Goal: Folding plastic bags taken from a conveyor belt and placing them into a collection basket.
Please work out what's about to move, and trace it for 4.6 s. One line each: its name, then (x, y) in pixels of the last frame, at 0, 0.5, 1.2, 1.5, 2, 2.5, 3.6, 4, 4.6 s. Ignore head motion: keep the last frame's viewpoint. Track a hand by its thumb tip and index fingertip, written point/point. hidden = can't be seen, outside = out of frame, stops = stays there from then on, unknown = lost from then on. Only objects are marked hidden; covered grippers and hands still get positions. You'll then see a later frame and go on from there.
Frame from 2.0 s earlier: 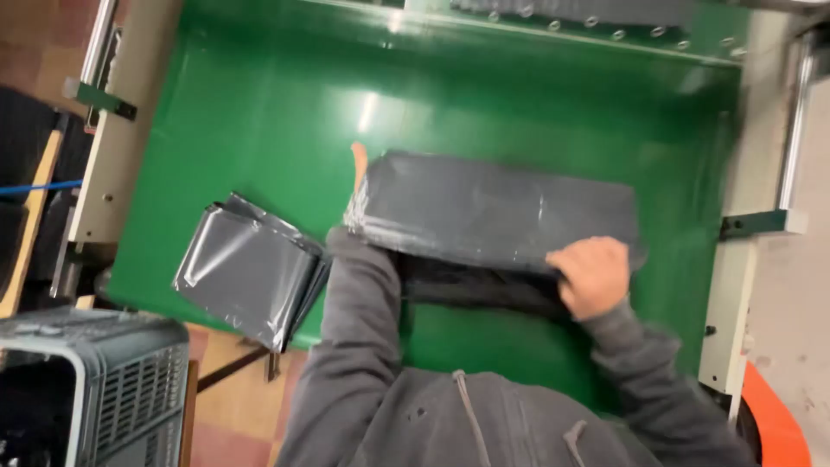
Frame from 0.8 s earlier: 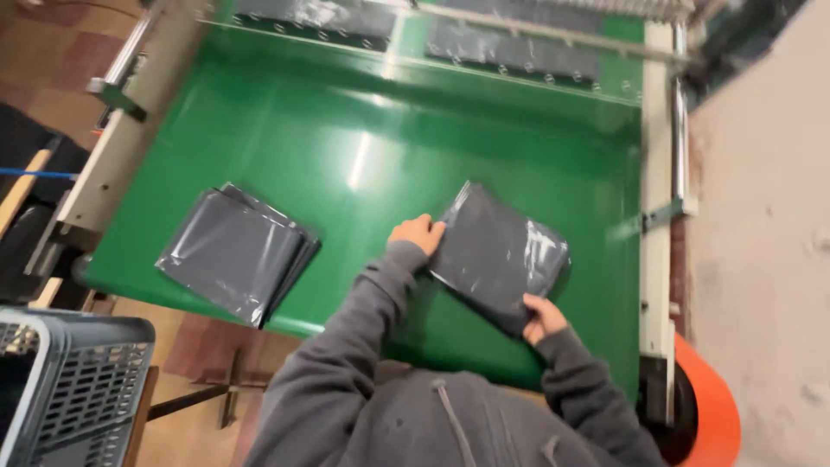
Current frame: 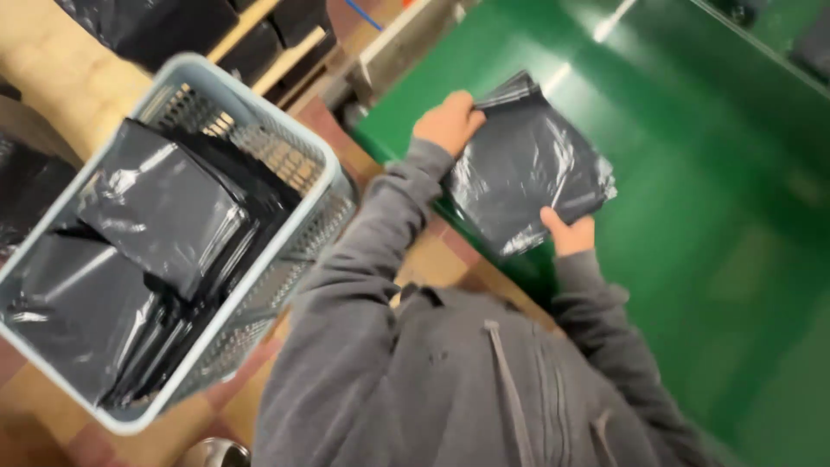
wide stack of black plastic bags: (529, 169) (495, 197) outside (17, 295) outside outside outside outside hidden
narrow stack of black plastic bags: outside outside outside outside outside outside outside outside (466, 148)
wide stack of black plastic bags: (823, 99) (823, 99) (823, 99) (823, 99) (823, 99) (823, 99) (823, 99) (823, 99) (658, 361)
left hand: (479, 117)/(468, 109) (472, 149)/(466, 142) outside outside outside outside (390, 306)/(399, 310) (363, 273)/(378, 277) (332, 247)/(345, 254)
right hand: (548, 213)/(553, 218) (534, 204)/(588, 170) (40, 267)/(74, 243) (78, 280)/(98, 252) (62, 369)/(11, 347) (52, 391)/(28, 350) (466, 445)/(460, 435) (511, 438)/(516, 425) (544, 459)/(544, 450)

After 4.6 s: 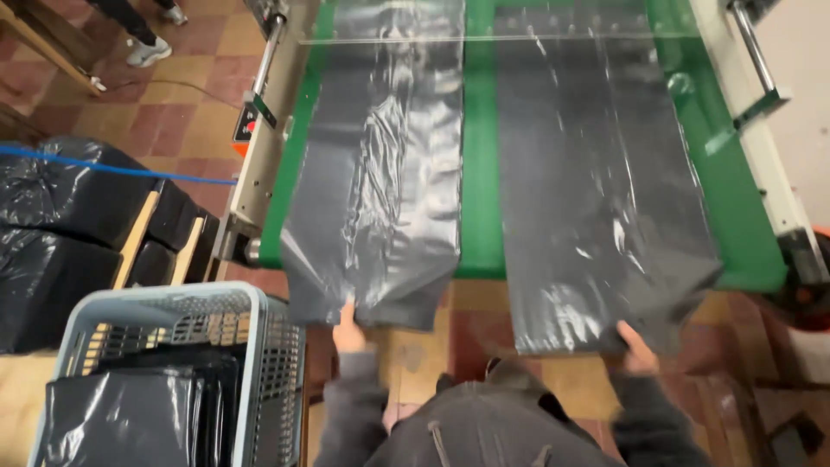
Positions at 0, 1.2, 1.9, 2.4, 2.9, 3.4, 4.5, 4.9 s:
narrow stack of black plastic bags: (380, 169) (395, 51) (375, 97) (372, 82) (393, 119) (419, 163) (440, 155) (440, 155)
wide stack of black plastic bags: (599, 182) (487, 8) (487, 8) (487, 8) (487, 8) (487, 8) (649, 79) (630, 80)
left hand: (347, 306)/(361, 309) (320, 213)/(310, 220) (416, 148)/(404, 131) (303, 145)/(351, 155) (372, 219)/(359, 195) (390, 190)/(400, 198) (545, 135)/(546, 124) (527, 22)/(527, 16)
right hand: (626, 327)/(620, 323) (464, 206)/(466, 208) (431, 94)/(438, 72) (438, 105)/(426, 103) (472, 196)/(457, 178) (441, 239)/(443, 232) (656, 157)/(674, 105) (627, 57)/(638, 52)

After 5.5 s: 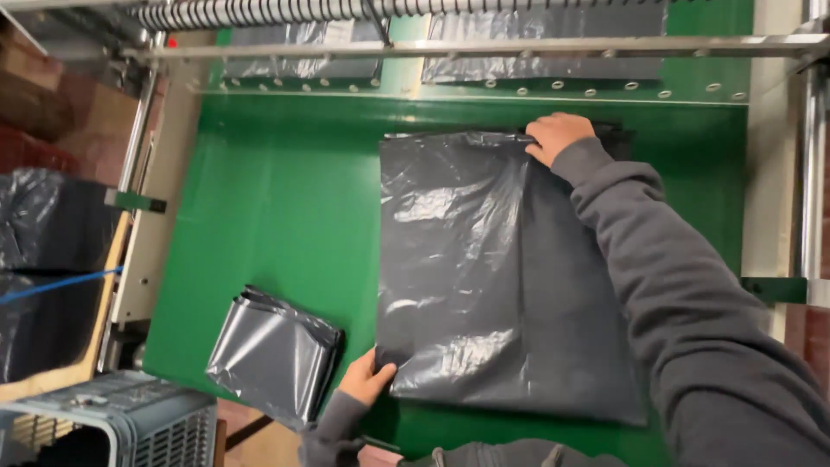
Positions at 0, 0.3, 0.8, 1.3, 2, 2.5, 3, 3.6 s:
wide stack of black plastic bags: (506, 272) (505, 296) (512, 329) (538, 348) (625, 354) (619, 400) (372, 332) outside
left hand: (390, 370)/(393, 352) (447, 356)/(429, 321) (427, 219)/(494, 222) (471, 408)/(470, 387) (557, 327)/(537, 325) (501, 452)/(490, 435) (275, 362)/(263, 354) outside
right hand: (530, 146)/(535, 136) (524, 193)/(528, 145) (553, 345)/(548, 332) (547, 420)/(532, 381) (681, 400)/(652, 391) (654, 411)/(653, 390) (388, 361)/(410, 358) outside

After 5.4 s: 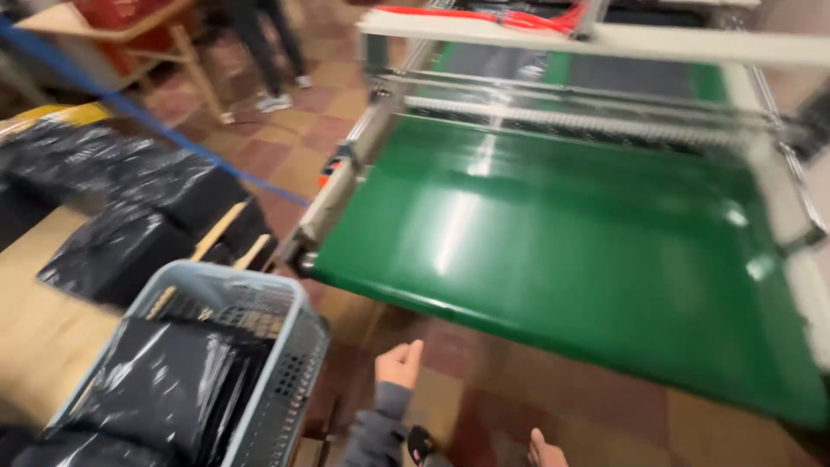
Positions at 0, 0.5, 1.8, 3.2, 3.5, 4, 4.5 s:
narrow stack of black plastic bags: (493, 65) (493, 65) (487, 237) (483, 199) (479, 210) (482, 210) (480, 247)
wide stack of black plastic bags: (629, 78) (629, 78) (674, 300) (651, 248) stops
left hand: (418, 346)/(410, 368) (478, 412)/(464, 418) (425, 390)/(412, 350) (400, 267)/(390, 273) (400, 252)/(393, 256) (457, 228)/(452, 212) (392, 212)/(412, 226)
right hand: (536, 428)/(539, 454) (574, 452)/outside outside/(704, 450) (533, 262)/(540, 263) (540, 217)/(553, 213) (535, 195)/(539, 186) (528, 279)/(518, 277)

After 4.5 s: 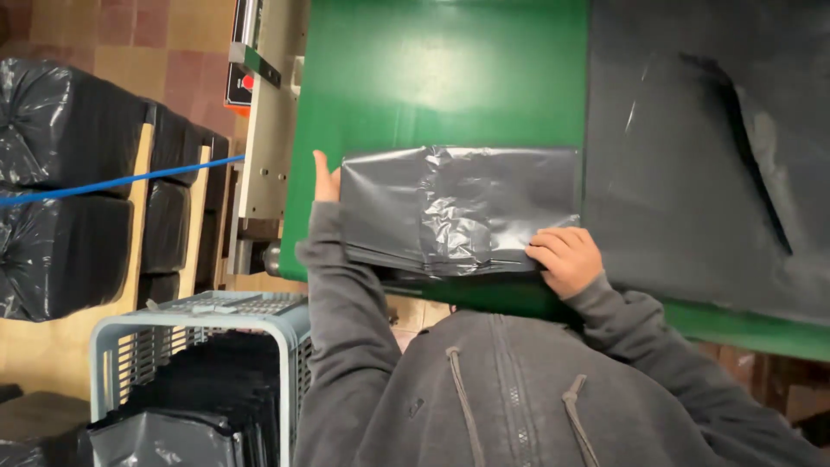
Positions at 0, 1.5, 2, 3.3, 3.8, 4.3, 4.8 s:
narrow stack of black plastic bags: (460, 211) (499, 274) (685, 221) stops
wide stack of black plastic bags: (713, 156) (724, 159) (694, 146) (738, 105) (778, 130) (824, 186) outside
left hand: (313, 147)/(350, 153) (517, 208)/(501, 185) (616, 182)/(584, 161) (607, 28)/(652, 39) (710, 194)/(701, 146) (803, 209)/(776, 204) outside/(792, 122)
right hand: (540, 254)/(525, 249) (636, 275)/(651, 238) outside outside outside (811, 277)/(790, 260) outside

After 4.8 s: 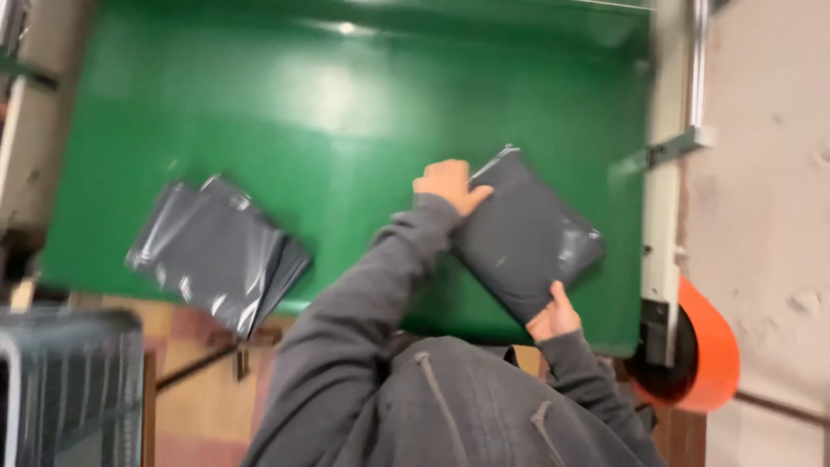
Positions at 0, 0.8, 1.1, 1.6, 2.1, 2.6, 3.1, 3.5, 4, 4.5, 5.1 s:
narrow stack of black plastic bags: (218, 256) (168, 255) (167, 260) hidden hidden hidden hidden hidden hidden hidden hidden
wide stack of black plastic bags: (525, 236) (413, 277) (274, 209) (210, 243) (200, 250) outside outside outside outside stops
narrow stack of black plastic bags: outside outside outside outside outside outside outside outside outside outside (95, 195)
wide stack of black plastic bags: outside outside outside outside outside outside outside outside outside outside (382, 223)
left hand: (488, 190)/(460, 180) (76, 238)/(76, 237) (138, 209)/(138, 205) (131, 213)/(140, 221) (145, 213)/(147, 204) outside outside outside outside (98, 343)/(130, 339) (57, 337)/(98, 325)
right hand: (559, 272)/(530, 273) (443, 268)/(448, 264) (325, 232)/(328, 220) (260, 253)/(278, 248) (238, 239)/(244, 201) outside outside outside (43, 448)/(43, 448) (361, 357)/(359, 342) (371, 348)/(367, 345)

